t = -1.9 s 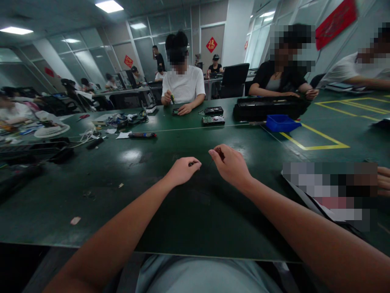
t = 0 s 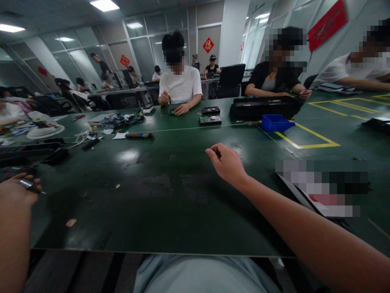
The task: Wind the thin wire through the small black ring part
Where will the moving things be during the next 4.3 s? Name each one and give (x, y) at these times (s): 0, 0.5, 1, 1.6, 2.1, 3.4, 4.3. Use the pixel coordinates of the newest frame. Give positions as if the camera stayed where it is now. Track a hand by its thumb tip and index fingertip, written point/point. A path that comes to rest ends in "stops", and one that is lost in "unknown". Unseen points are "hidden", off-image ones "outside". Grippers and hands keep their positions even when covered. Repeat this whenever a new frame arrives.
black cylindrical part with silver ring: hidden hidden (85, 155) (178, 153) (191, 164) (189, 162) (189, 161)
thin metal tool with red handle: (217, 152) (217, 152) (217, 152) (218, 153) (217, 154) (205, 156) (206, 158)
right hand: (207, 150)/(210, 155) (207, 150)/(210, 156) (208, 150)/(211, 156) (208, 151)/(211, 156) (206, 152)/(209, 157) (207, 155)/(204, 153) (204, 159)/(205, 159)

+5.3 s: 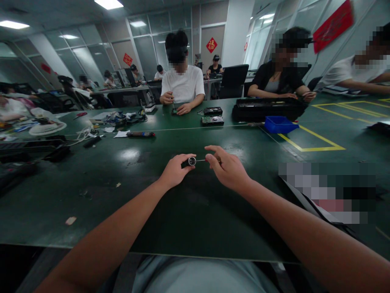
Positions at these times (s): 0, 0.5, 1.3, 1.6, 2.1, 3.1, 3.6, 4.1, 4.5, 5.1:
thin metal tool with red handle: (207, 160) (208, 160) (213, 156) (210, 154) (208, 158) (208, 159) (210, 154) (214, 153) (210, 155) (209, 159)
right hand: (207, 157)/(204, 148) (209, 156)/(206, 155) (217, 144)/(214, 152) (215, 146)/(213, 150) (208, 153)/(215, 162) (211, 154)/(205, 152) (214, 147)/(210, 151) (220, 142)/(216, 148) (210, 149)/(213, 156) (211, 153)/(207, 156)

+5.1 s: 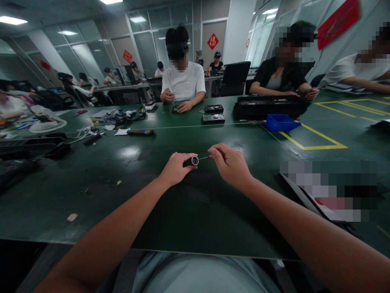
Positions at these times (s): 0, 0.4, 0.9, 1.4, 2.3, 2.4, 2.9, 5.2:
black cylindrical part with silver ring: (193, 161) (192, 160) (191, 158) (186, 153) (220, 169) (220, 168) (173, 155) hidden
thin metal tool with red handle: (210, 157) (209, 156) (214, 153) (220, 142) (220, 141) (220, 141) (221, 141) (216, 146)
left hand: (196, 166)/(198, 156) (195, 165)/(197, 155) (194, 163)/(196, 153) (191, 157)/(191, 148) (225, 174)/(220, 172) (225, 173)/(220, 173) (180, 146)/(181, 150) unknown
right hand: (212, 150)/(208, 153) (212, 150)/(209, 149) (222, 139)/(219, 147) (228, 139)/(225, 139) (229, 140)/(225, 138) (229, 141)/(224, 138) (229, 140)/(225, 138) (222, 143)/(219, 143)

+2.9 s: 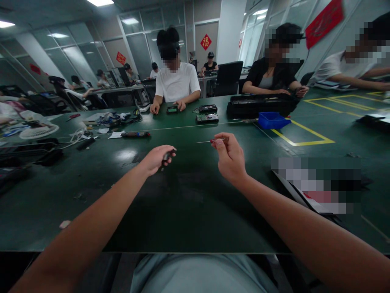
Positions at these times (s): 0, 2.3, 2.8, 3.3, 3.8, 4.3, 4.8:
black cylindrical part with silver ring: (166, 157) hidden hidden (30, 179) (145, 158) (194, 170) (187, 164)
thin metal tool with red handle: (211, 142) (207, 146) (206, 147) (205, 147) (207, 146) (208, 152) (205, 154)
right hand: (218, 140)/(214, 138) (212, 143)/(209, 143) (212, 143)/(209, 143) (211, 144)/(208, 143) (212, 142)/(210, 143) (209, 142)/(211, 150) (208, 147)/(206, 147)

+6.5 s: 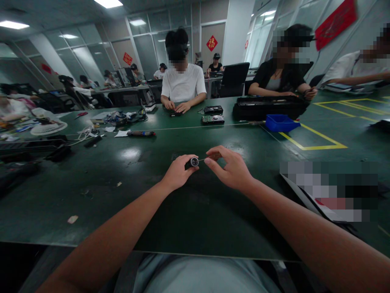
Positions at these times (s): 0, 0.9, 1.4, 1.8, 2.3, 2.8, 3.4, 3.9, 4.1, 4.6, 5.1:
thin metal tool with red handle: (207, 159) (210, 153) (214, 152) (211, 153) (210, 156) (212, 152) (211, 152) (208, 156) (209, 157) (213, 151) (213, 153)
right hand: (207, 159)/(206, 158) (216, 146)/(212, 149) (220, 142)/(218, 147) (217, 145)/(214, 149) (211, 154)/(209, 154) (219, 142)/(215, 148) (217, 144)/(214, 149) (211, 153)/(208, 154) (210, 151)/(209, 157) (221, 141)/(216, 147) (218, 144)/(215, 148)

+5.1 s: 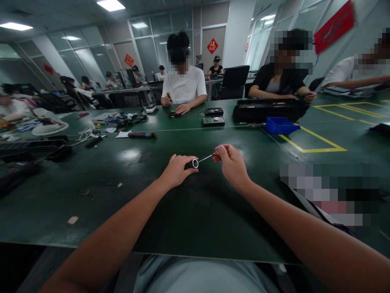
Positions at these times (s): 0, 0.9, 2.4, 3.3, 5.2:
black cylindrical part with silver ring: (193, 164) (193, 163) (191, 164) (202, 166) hidden
thin metal tool with red handle: (213, 155) (211, 155) (214, 156) (221, 146) (218, 148)
left hand: (196, 170)/(198, 160) (197, 169)/(197, 158) (195, 170)/(196, 161) (207, 170)/(208, 168) unknown
right hand: (219, 145)/(215, 150) (216, 147)/(214, 152) (217, 144)/(216, 152) (229, 143)/(225, 143) (224, 144)/(221, 145)

